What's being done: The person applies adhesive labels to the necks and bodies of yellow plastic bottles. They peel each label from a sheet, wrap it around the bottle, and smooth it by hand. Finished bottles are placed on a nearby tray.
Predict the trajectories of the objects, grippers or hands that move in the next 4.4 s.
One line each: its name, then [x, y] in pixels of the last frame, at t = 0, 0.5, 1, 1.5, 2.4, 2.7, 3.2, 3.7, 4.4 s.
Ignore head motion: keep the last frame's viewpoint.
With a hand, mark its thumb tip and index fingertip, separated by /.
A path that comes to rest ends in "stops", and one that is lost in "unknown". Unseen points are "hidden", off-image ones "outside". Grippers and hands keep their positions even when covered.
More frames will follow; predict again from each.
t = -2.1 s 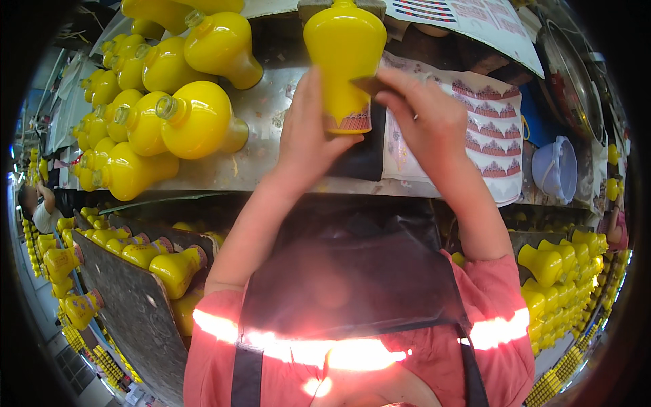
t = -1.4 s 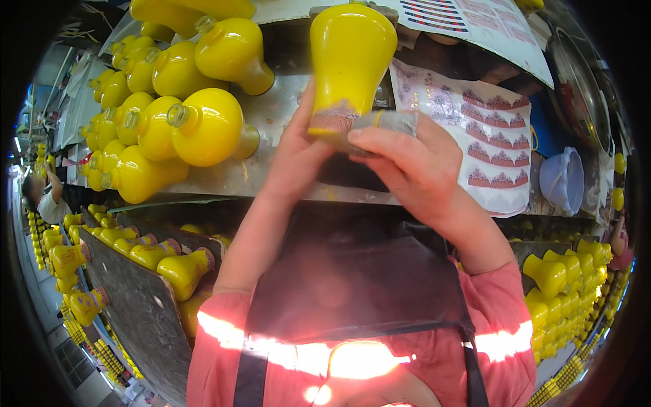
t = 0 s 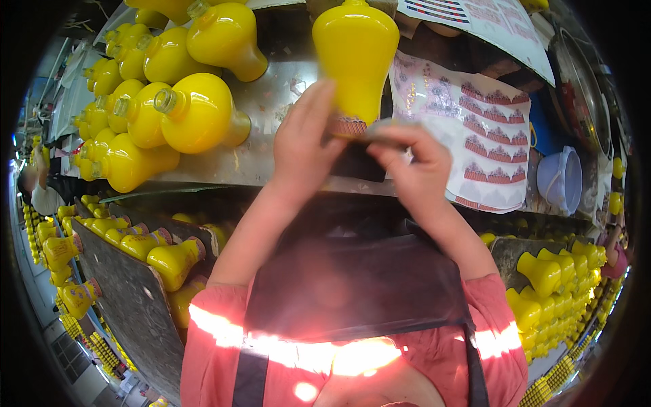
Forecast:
yellow bottle with patterned base band: [354, 63] [355, 65] [356, 61] [356, 54] [347, 67] [346, 71] [343, 69] [363, 46] [355, 50]
flat brown scraper: [363, 139] [385, 112] [392, 104] [433, 84] [478, 66] [494, 82] [496, 94] [498, 111] [456, 198]
translucent label with Chinese characters: hidden hidden hidden hidden [483, 30] [481, 31] [479, 35] [487, 46] [420, 81]
left hand: [341, 130]/[327, 80] [337, 128]/[330, 83] [340, 130]/[330, 85] [311, 90]/[325, 73] [347, 77]/[326, 39] [343, 83]/[323, 44] [342, 84]/[320, 44] [385, 83]/[382, 38] [384, 88]/[387, 80]
right hand: [379, 143]/[382, 130] [389, 135]/[392, 119] [392, 108]/[398, 86] [344, 168]/[339, 159] [484, 31]/[481, 26] [502, 45]/[492, 34] [490, 61]/[495, 30] [497, 53]/[484, 53] [441, 106]/[439, 41]

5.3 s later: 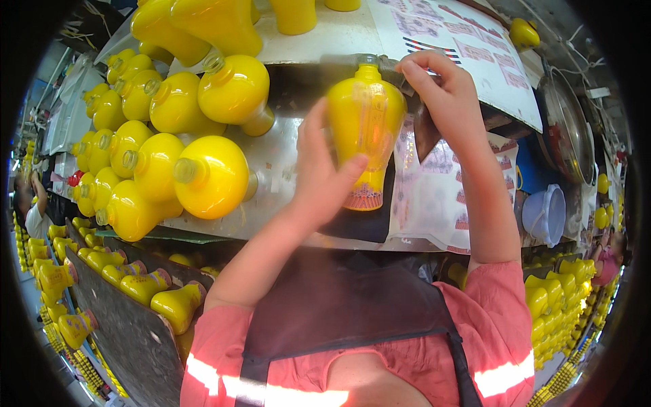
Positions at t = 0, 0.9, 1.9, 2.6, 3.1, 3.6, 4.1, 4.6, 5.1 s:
flat brown scraper: [424, 134] [405, 207] [396, 182] [406, 204] [393, 210] [402, 204] [410, 157] [368, 133] [382, 159]
left hand: [368, 160]/[320, 104] [350, 153]/[321, 104] [371, 138]/[363, 87] [349, 150]/[326, 97] [360, 156]/[326, 98] [360, 159]/[324, 100] [368, 166]/[326, 102] [368, 163]/[325, 99] [350, 153]/[323, 112]
right hand: [400, 76]/[398, 72] [381, 159]/[405, 105] [383, 124]/[375, 83] [385, 157]/[409, 101] [375, 158]/[407, 107] [383, 150]/[403, 108] [380, 103]/[396, 86] [388, 138]/[373, 122] [392, 161]/[398, 137]

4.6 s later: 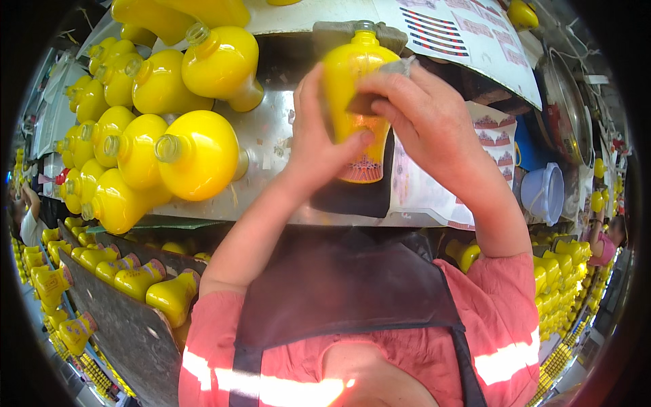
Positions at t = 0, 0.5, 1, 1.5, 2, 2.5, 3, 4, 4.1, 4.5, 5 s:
flat brown scraper: [366, 102] [382, 130] [379, 155] [370, 110] [395, 147] [394, 146] [404, 142] [424, 76] [400, 67] [369, 35] [407, 59]
translucent label with Chinese characters: [368, 86] [369, 89] [366, 95] [367, 90] [367, 97] [367, 95] [371, 95] [373, 96] [373, 99] [374, 98] [368, 97]
left hand: [366, 135]/[318, 69] [346, 125]/[315, 83] [339, 134]/[316, 85] [341, 133]/[322, 86] [355, 62]/[344, 43] [354, 61]/[352, 49] [350, 60]/[348, 46] [348, 52]/[350, 48] [343, 49]/[349, 47] [367, 60]/[353, 50] [345, 46]/[347, 45]
right hand: [388, 107]/[372, 90] [392, 132]/[398, 106] [390, 164]/[392, 167] [384, 137]/[381, 117] [385, 91]/[378, 66] [375, 93]/[377, 49] [373, 98]/[368, 54] [422, 55]/[408, 45] [404, 68]/[398, 49] [380, 33]/[379, 21] [410, 57]/[418, 35]

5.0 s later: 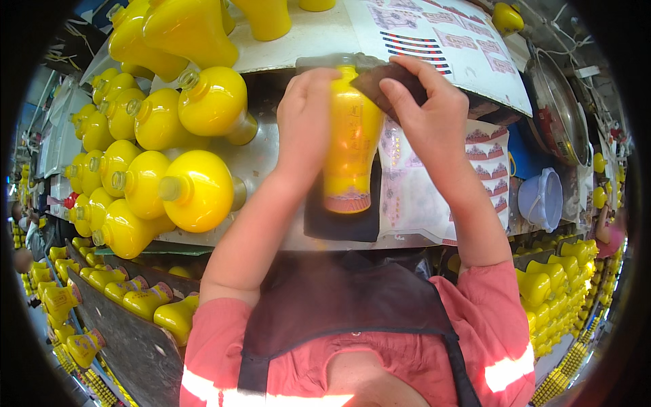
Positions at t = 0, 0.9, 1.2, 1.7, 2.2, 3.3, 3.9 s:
flat brown scraper: [384, 88] hidden hidden [390, 129] [350, 69] [368, 112] [358, 181]
translucent label with Chinese characters: [353, 126] [355, 125] [354, 128] [350, 131] [350, 128] [347, 127] [345, 138]
left hand: [327, 79]/[331, 77] [328, 79]/[335, 74] [338, 80]/[341, 76] [329, 81]/[340, 77] [313, 84]/[314, 67] [330, 72]/[330, 61] [339, 92]/[342, 77]
right hand: [388, 86]/[394, 62] [345, 202]/[328, 198] [339, 222]/[323, 217] [386, 130]/[396, 111] [354, 61]/[349, 44] [378, 131]/[374, 124] [374, 186]/[373, 190]

